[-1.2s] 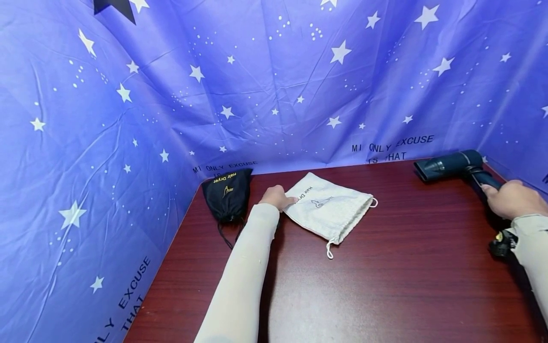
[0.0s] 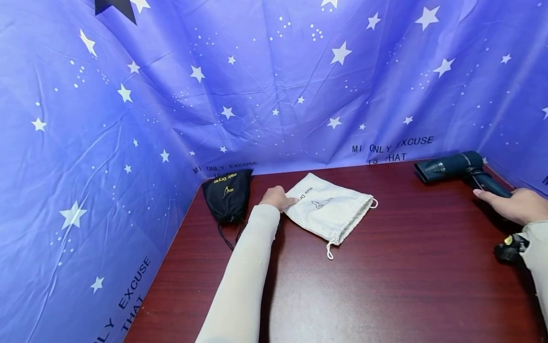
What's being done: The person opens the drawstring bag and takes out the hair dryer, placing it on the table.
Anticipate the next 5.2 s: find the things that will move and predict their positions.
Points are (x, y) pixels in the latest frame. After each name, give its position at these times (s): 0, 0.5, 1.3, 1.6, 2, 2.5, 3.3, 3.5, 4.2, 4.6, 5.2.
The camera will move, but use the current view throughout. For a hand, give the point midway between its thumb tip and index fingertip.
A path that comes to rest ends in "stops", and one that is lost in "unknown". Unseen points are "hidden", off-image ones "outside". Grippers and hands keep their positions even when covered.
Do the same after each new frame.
white drawstring bag: (329, 208) (328, 208) (328, 208) (329, 208) (328, 208) (329, 209) (334, 210) (335, 211) (339, 213) (342, 215) (347, 216)
left hand: (298, 204) (298, 204) (294, 195) (297, 200) (301, 209) (304, 213) (309, 212) (311, 212) (313, 220) stops

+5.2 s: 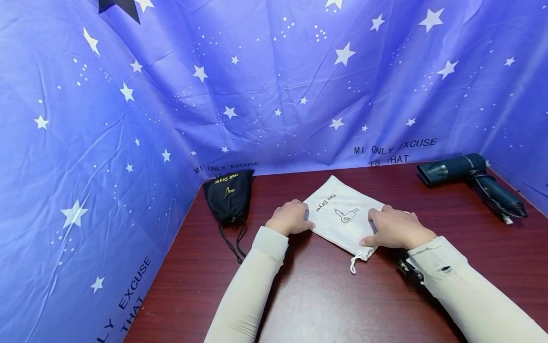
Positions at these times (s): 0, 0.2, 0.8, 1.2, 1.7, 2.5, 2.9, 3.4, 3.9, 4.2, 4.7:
white drawstring bag: (349, 217) (352, 217) (362, 217) (370, 219) (377, 219) (391, 219) (399, 218) (407, 218) (418, 218) (422, 218) (427, 218)
left hand: (317, 222) (316, 223) (318, 220) (326, 222) (335, 225) (352, 221) (359, 220) (366, 222) (376, 222) (380, 223) (384, 222)
right hand: (374, 234) (376, 235) (387, 238) (396, 238) (403, 239) (419, 237) (428, 237) (438, 237) (450, 237) (456, 236) (461, 235)

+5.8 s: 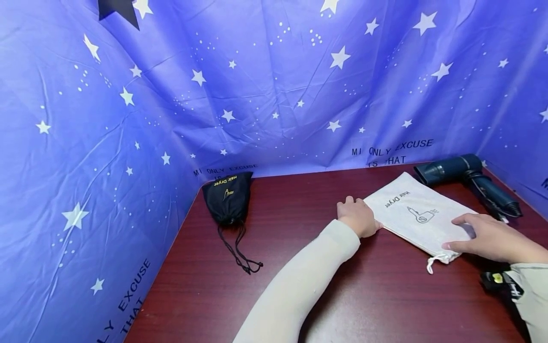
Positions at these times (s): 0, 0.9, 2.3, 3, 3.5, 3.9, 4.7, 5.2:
left hand: (382, 221) (363, 216) (263, 196) (240, 188) (232, 189) (226, 190) (231, 195) (232, 197)
right hand: (461, 236) (456, 228) (320, 218) (283, 211) (265, 212) (256, 212) (250, 221) (252, 222)

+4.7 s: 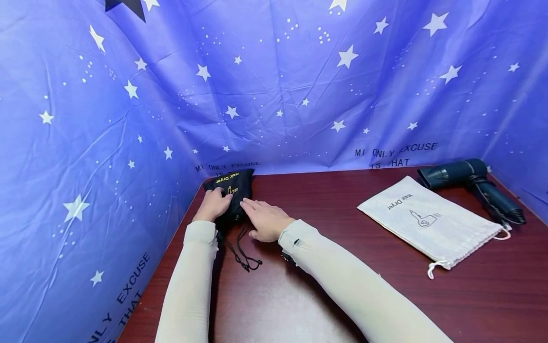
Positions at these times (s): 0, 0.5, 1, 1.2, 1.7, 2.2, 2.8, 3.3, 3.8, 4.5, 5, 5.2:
black drawstring bag: (233, 195) (233, 196) (234, 197) (235, 199) (236, 201) (237, 202) (242, 204) (247, 207) (251, 210) (259, 213) (264, 216) (266, 216)
left hand: (232, 192) (234, 194) (234, 197) (235, 198) (236, 201) (237, 203) (241, 207) (245, 210) (249, 213) (256, 215) (262, 217) (263, 219)
right hand: (251, 219) (253, 220) (254, 221) (255, 220) (257, 221) (260, 223) (265, 226) (270, 229) (274, 233) (282, 235) (287, 238) (288, 239)

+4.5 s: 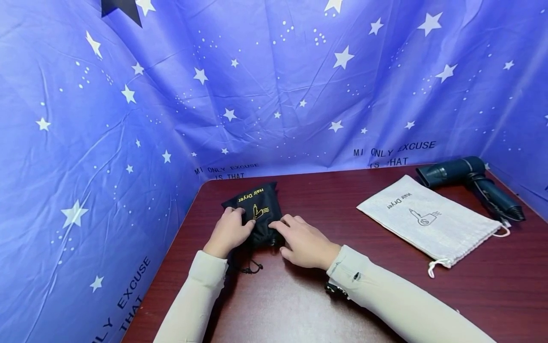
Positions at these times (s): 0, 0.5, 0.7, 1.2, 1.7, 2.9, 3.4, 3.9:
black drawstring bag: (258, 214) (263, 217) (265, 217) (270, 219) (279, 220) (295, 222) (301, 224) (304, 224)
left hand: (255, 216) (261, 219) (262, 221) (269, 223) (278, 224) (294, 227) (301, 228) (300, 230)
right hand: (282, 236) (286, 239) (288, 240) (294, 243) (302, 245) (320, 249) (326, 252) (332, 253)

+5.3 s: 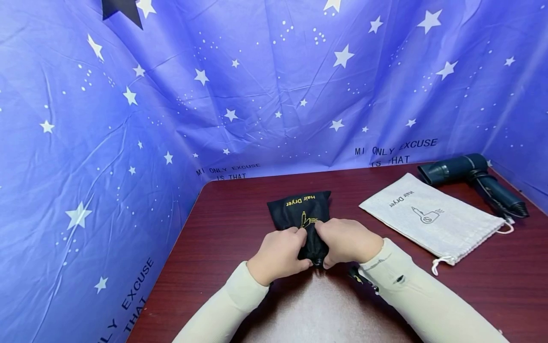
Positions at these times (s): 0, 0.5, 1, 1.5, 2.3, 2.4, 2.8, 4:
black drawstring bag: (307, 224) (307, 223) (306, 220) (306, 215) stops
left hand: (311, 256) (311, 256) (310, 250) (311, 239) (310, 228) stops
right hand: (332, 253) (331, 251) (331, 246) (330, 236) (323, 221) (323, 219) (324, 217) (330, 221)

